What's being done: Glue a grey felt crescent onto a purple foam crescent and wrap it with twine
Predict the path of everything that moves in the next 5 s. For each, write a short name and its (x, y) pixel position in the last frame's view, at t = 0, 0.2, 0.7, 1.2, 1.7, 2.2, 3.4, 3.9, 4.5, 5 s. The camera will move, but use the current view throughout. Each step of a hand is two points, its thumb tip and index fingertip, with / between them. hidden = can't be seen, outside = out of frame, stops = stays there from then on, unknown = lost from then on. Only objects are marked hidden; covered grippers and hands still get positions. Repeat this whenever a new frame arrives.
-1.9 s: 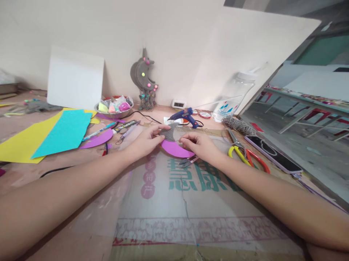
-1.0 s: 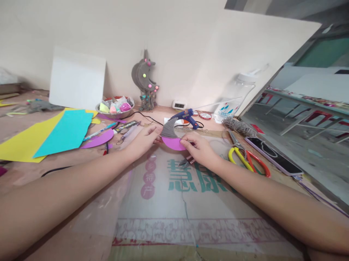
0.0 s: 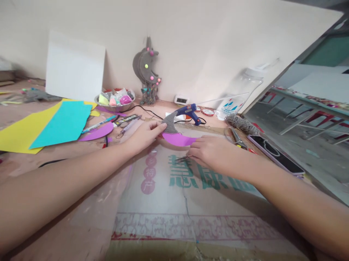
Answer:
purple foam crescent partly wrapped in grey twine: (173, 136) (173, 137) (172, 138) (172, 139) (173, 140) (173, 140) (176, 143) (175, 145) (176, 145) (178, 147)
small metal thread snips: (184, 157) (181, 139) (185, 135) (183, 137) (183, 138) (182, 140) (169, 164) stops
left hand: (168, 125)/(163, 135) (169, 126)/(162, 136) (170, 126)/(162, 135) (170, 126)/(162, 136) (170, 127)/(162, 137) (170, 128)/(162, 137) (174, 129)/(165, 137) (173, 130)/(164, 138) stops
right hand: (190, 156)/(194, 158) (192, 142)/(184, 141) (188, 140)/(186, 132) (187, 141)/(187, 136) (186, 142)/(186, 138) (184, 143)/(186, 140) (195, 126)/(183, 131) (184, 140)/(179, 137) (186, 138)/(180, 135) (188, 130)/(185, 133)

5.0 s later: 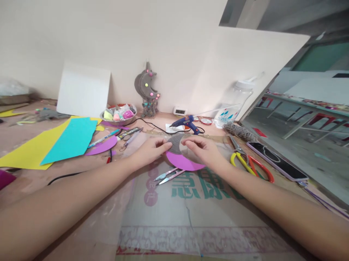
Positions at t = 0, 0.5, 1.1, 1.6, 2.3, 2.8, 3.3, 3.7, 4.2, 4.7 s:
purple foam crescent partly wrapped in grey twine: (178, 158) (180, 161) (180, 162) (179, 165) (180, 150) (181, 156) (189, 167) (185, 163) stops
small metal thread snips: (170, 175) (170, 175) (170, 175) (170, 175) (164, 177) (193, 151) (199, 152) (191, 169) (188, 166) (187, 166)
left hand: (173, 144)/(165, 152) (173, 143)/(170, 153) (174, 149)/(169, 157) (175, 152)/(168, 159) (172, 145)/(169, 152) (174, 147)/(169, 154) (183, 158)/(174, 168) (180, 155)/(171, 164) stops
right hand: (186, 142)/(183, 144) (181, 148)/(189, 157) (180, 150)/(187, 157) (179, 152)/(187, 159) (177, 180)/(168, 175) (186, 157)/(187, 145) (185, 153)/(190, 161) (195, 174)/(187, 161) (191, 169)/(189, 163) (190, 169)/(189, 163)

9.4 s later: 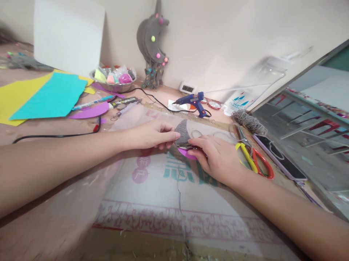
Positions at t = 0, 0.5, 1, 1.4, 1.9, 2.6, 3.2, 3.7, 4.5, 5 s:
small metal thread snips: (189, 148) (188, 148) (194, 151) (193, 160) (194, 159) (192, 161) (192, 160) (201, 167) (193, 162) (193, 162)
left hand: (181, 136)/(170, 144) (182, 137)/(170, 145) (181, 134)/(171, 143) (183, 131)/(171, 142) (179, 142)/(174, 146) (182, 129)/(172, 145) (180, 149)/(180, 149) (175, 145)/(175, 150) (182, 140)/(173, 146) (180, 129)/(173, 141)
right hand: (189, 151)/(190, 143) (187, 154)/(188, 145) (189, 157)/(192, 145) (200, 150)/(195, 148) (199, 150)/(193, 149) (198, 152)/(192, 150) (198, 150)/(193, 149) (205, 157)/(197, 154) (199, 152)/(192, 149) (197, 152)/(191, 149)

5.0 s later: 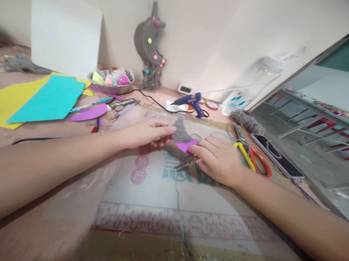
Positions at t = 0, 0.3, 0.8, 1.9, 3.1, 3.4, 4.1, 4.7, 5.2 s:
purple foam crescent partly wrapped in grey twine: (183, 143) (183, 146) (183, 147) (188, 128) (177, 145) (177, 150) (176, 155) (173, 156) (171, 155)
small metal thread snips: (191, 162) (195, 151) (188, 147) (221, 123) (198, 171) (207, 135) (201, 142) (198, 145) (198, 145)
left hand: (178, 130)/(171, 141) (178, 135)/(169, 145) (179, 138)/(169, 148) (176, 122)/(169, 133) (174, 126)/(168, 139) (179, 133)/(169, 145) (181, 143)/(165, 151) (181, 147)/(170, 152) (180, 145)/(178, 150)
right hand: (194, 152)/(189, 149) (191, 155)/(188, 143) (193, 149)/(187, 144) (214, 125)/(213, 115) (192, 160)/(187, 154) (196, 134)/(192, 139) (189, 140)/(193, 151) (186, 145)/(186, 151) (186, 144)/(185, 148)

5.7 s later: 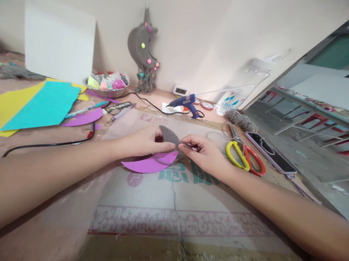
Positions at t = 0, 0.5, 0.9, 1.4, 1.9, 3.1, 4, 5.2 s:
small metal thread snips: (192, 146) (192, 147) (191, 143) (186, 142) (185, 142) (186, 142) (183, 145) (183, 145)
left hand: (175, 148)/(176, 151) (175, 146)/(175, 151) (174, 145)/(168, 151) stops
right hand: (179, 147)/(179, 150) (179, 147)/(179, 152) (180, 147)/(178, 145) (190, 145)/(185, 139) (187, 147)/(183, 139) stops

